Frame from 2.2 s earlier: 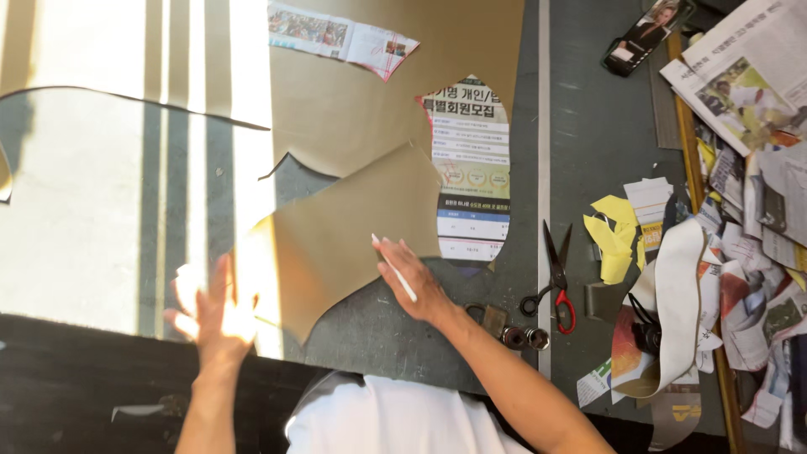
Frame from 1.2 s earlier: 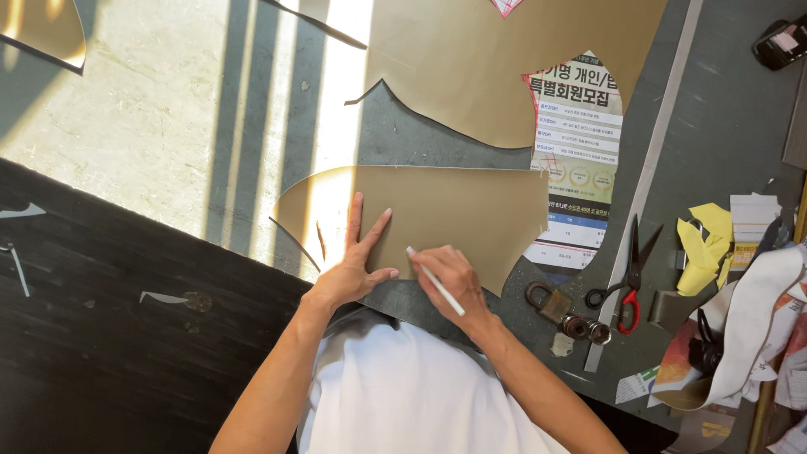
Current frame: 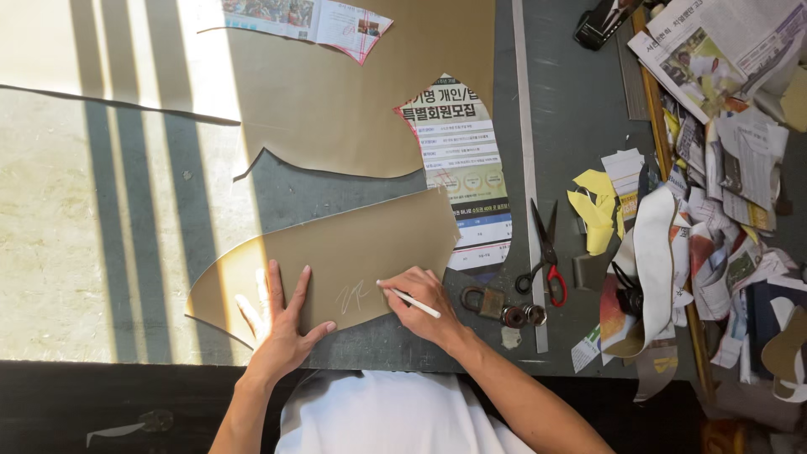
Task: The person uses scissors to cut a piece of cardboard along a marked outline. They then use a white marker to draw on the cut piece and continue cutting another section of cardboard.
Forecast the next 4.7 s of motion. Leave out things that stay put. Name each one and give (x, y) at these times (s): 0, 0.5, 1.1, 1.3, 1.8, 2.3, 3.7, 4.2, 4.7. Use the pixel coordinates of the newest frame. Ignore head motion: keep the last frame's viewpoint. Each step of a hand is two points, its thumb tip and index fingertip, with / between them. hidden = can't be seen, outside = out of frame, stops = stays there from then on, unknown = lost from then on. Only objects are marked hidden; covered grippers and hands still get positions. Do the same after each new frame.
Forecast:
tan cut cardboard piece with white back: (330, 267) (328, 266) (325, 275) (312, 290) (321, 299) (337, 290) (333, 282) (330, 285) (285, 314)
white marker: (410, 300) (426, 299) (428, 310) (405, 321) (448, 268) (402, 339) (397, 337) (394, 336) (351, 340)
left hand: (335, 327)/(311, 265) (333, 328)/(307, 268) (305, 386)/(287, 304) (246, 386)/(266, 351) (310, 318)/(344, 275) (339, 249)/(357, 234) (349, 266)/(353, 240) (347, 253)/(345, 238) (289, 273)/(275, 263)
right hand: (389, 295)/(384, 288) (404, 292)/(398, 283) (408, 296)/(402, 281) (384, 307)/(380, 285) (430, 248)/(422, 232) (380, 333)/(376, 308) (377, 333)/(375, 306) (375, 333)/(372, 308) (305, 335)/(312, 282)

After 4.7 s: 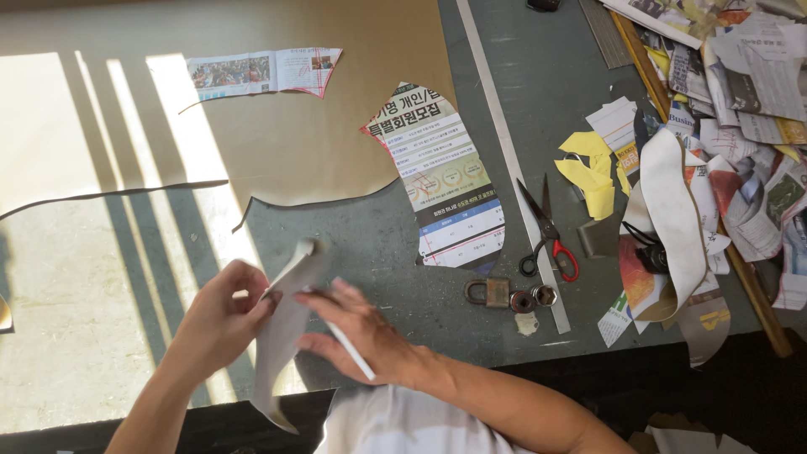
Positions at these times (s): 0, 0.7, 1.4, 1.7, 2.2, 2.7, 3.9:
tan cut cardboard piece with white back: (282, 330) (362, 299) (365, 300) (366, 299) (365, 298) (365, 298) (357, 296)
white marker: (347, 344) (460, 320) (446, 335) (447, 336) (445, 333) (444, 334) (431, 323)
left hand: (280, 294)/(268, 287) (379, 269)/(368, 256) (384, 275)/(363, 246) (384, 275)/(364, 247) (383, 275)/(363, 245) stops
right hand: (304, 347)/(302, 297) (444, 305)/(438, 284) (430, 330)/(424, 302) (430, 330)/(424, 303) (429, 329)/(424, 301) (429, 330)/(423, 301) (416, 317)/(408, 292)

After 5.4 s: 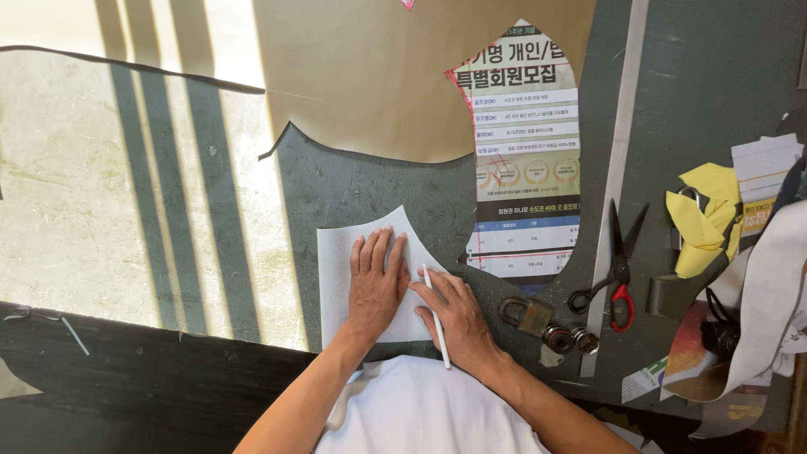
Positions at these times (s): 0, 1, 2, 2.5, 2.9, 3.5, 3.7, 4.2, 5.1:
tan cut cardboard piece with white back: (376, 280) (397, 288) (397, 288) (397, 288) (397, 288) (397, 288) (397, 288) (397, 288) (397, 295)
white marker: (436, 318) (516, 226) (531, 225) stops
red and black handled scissors: (618, 270) (618, 270) (623, 265) (619, 265) (619, 264) (628, 281) (549, 369) (525, 330) (473, 340)
brass padlock: (528, 315) (528, 315) (528, 315) (528, 315) (528, 315) (528, 315) (528, 315) (543, 313) (549, 316)
left hand: (403, 265)/(400, 237) (405, 268)/(406, 236) (422, 266)/(412, 247) (421, 265)/(411, 246) (422, 266)/(411, 247) (422, 267)/(411, 248) (422, 266)/(411, 247) (423, 269)/(412, 251) (414, 274)/(415, 248)
right hand: (418, 312)/(412, 284) (531, 228)/(502, 183) (604, 307)/(630, 284) (601, 308)/(630, 286) (606, 313)/(635, 276) (627, 337)/(653, 287) (545, 398)/(537, 362) (529, 384)/(526, 356) (505, 363)/(471, 364)

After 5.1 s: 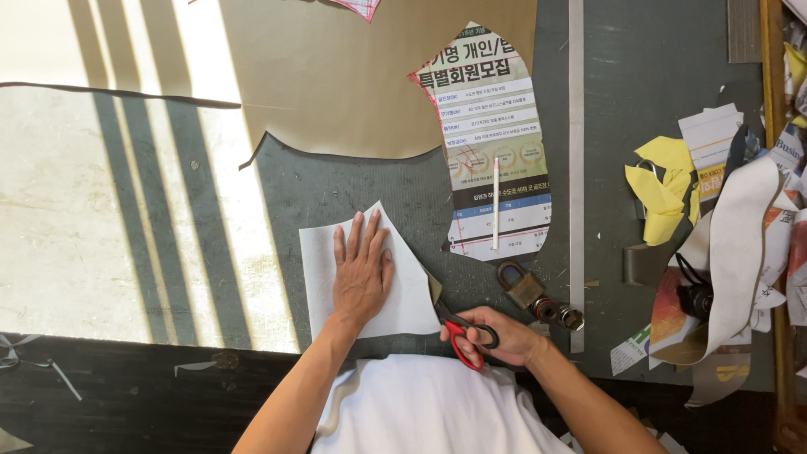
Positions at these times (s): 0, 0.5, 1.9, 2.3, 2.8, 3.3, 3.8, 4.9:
red and black handled scissors: (448, 318) (426, 313) (411, 292) (409, 282) (406, 275) (407, 277) (407, 272) (619, 290)
left hand: (386, 256)/(385, 230) (384, 257)/(383, 236) (382, 256)/(381, 236) (380, 256)/(380, 237) (380, 256)/(380, 236) (379, 256)/(381, 236) (380, 255)/(381, 235) (405, 267)/(382, 227)
right hand: (475, 333)/(446, 340) (409, 322)/(417, 319) (397, 318)/(414, 314) (395, 314)/(405, 304) (391, 310)/(403, 298) (390, 309)/(405, 298) (393, 306)/(406, 293) (587, 328)/(622, 319)

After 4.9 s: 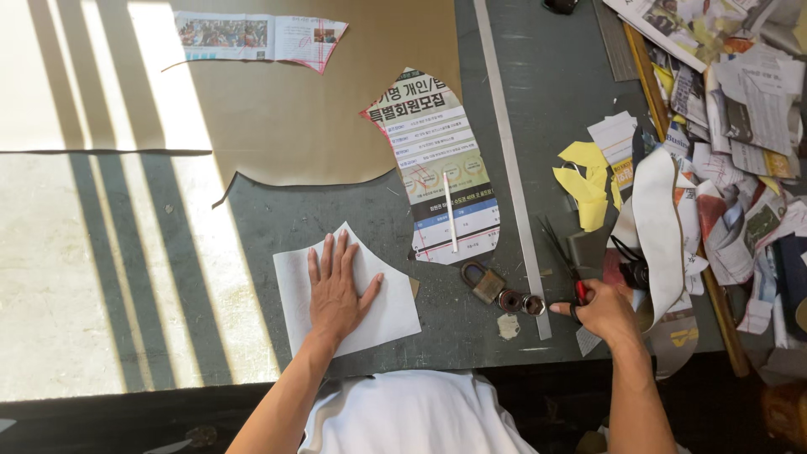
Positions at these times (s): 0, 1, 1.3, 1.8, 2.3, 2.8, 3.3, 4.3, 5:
tan cut cardboard piece with white back: (345, 295) (341, 293) (342, 294) (346, 291) (347, 294) (346, 292) (355, 300) (355, 300) (356, 317)
red and black handled scissors: (570, 270) (565, 271) (565, 271) (565, 271) (565, 271) (565, 271) (569, 270) (470, 257) (328, 249)
left hand: (379, 278)/(353, 244) (358, 274)/(352, 241) (358, 273)/(353, 243) (337, 279)/(332, 247) (326, 288)/(311, 264) (330, 292)/(312, 263) (329, 294)/(314, 267) (332, 297)/(317, 269) (331, 315)/(314, 284)
right hand: (552, 310)/(580, 297) (370, 283)/(365, 264) (368, 284)/(357, 257) (362, 286)/(349, 250) (361, 291)/(353, 254) (362, 286)/(352, 252) (571, 294)/(581, 275) (465, 300)/(471, 277) (366, 260)/(365, 243)

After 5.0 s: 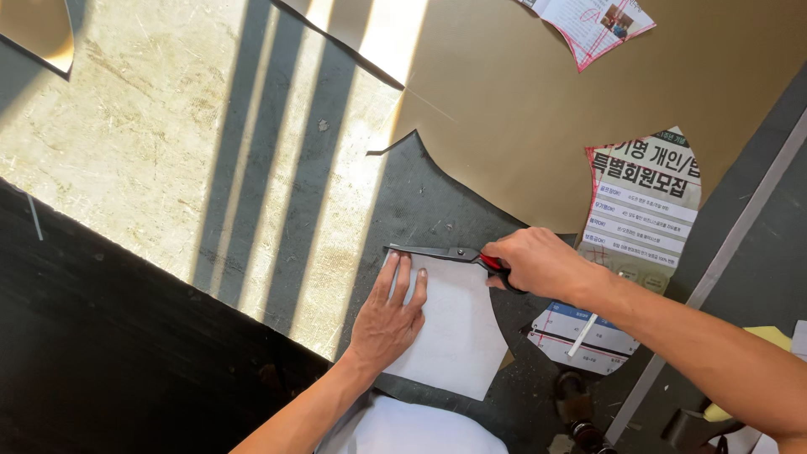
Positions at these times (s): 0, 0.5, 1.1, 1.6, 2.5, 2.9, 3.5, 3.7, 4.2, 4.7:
tan cut cardboard piece with white back: (441, 325) (440, 325) (439, 327) (439, 330) (439, 325) (438, 323) (446, 310) (446, 310) (459, 300) (459, 292)
red and black handled scissors: (464, 255) (477, 246) (466, 239) (463, 227) (461, 223) (461, 223) (528, 277) (614, 401) (657, 430) (675, 431)
left hand: (417, 306)/(423, 271) (418, 308)/(423, 274) (418, 310)/(423, 275) (418, 312)/(423, 278) (418, 310)/(421, 274) (417, 307)/(421, 272) (428, 294)/(427, 258) (442, 299)/(434, 259) (452, 372)/(485, 319) (453, 350)/(474, 322)
right hand: (489, 284)/(498, 265) (519, 278)/(511, 256) (508, 271)/(516, 244) (504, 252)/(493, 225) (503, 250)/(494, 220) (502, 254)/(501, 225) (530, 336)/(541, 305) (583, 415)/(590, 390) (612, 439)/(627, 442) (622, 448)/(662, 445)

